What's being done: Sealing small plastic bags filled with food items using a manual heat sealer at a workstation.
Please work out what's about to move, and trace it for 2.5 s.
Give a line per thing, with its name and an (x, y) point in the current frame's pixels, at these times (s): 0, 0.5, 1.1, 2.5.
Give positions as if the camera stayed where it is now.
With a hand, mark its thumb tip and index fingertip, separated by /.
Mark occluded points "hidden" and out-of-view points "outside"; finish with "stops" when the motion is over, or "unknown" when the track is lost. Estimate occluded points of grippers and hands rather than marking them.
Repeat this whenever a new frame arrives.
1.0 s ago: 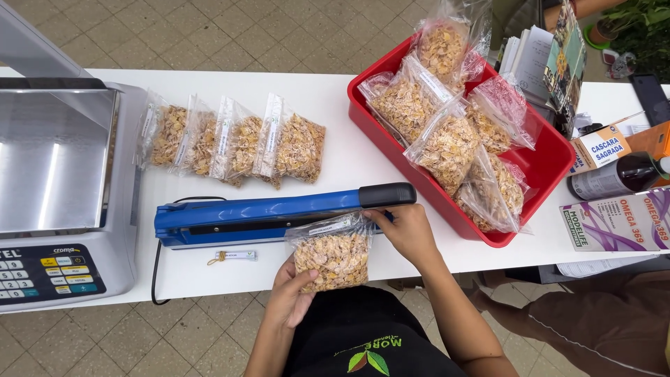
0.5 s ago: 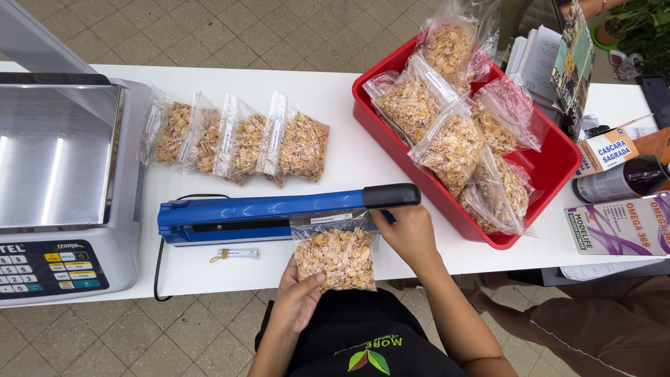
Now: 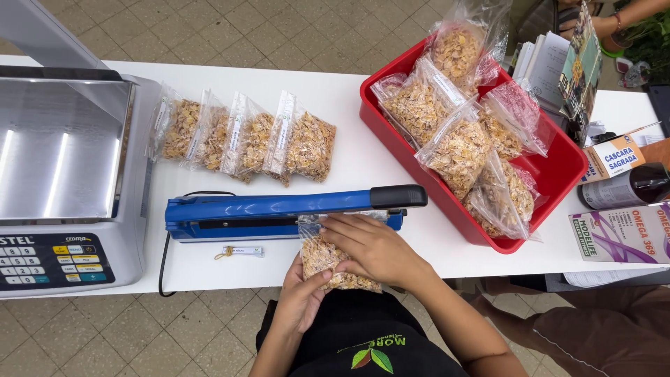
left hand: (331, 273)/(311, 243) (326, 272)/(299, 252) (323, 271)/(299, 244) (332, 275)/(311, 240)
right hand: (334, 269)/(322, 232) (316, 276)/(303, 223) (294, 281)/(289, 219) (310, 289)/(292, 235)

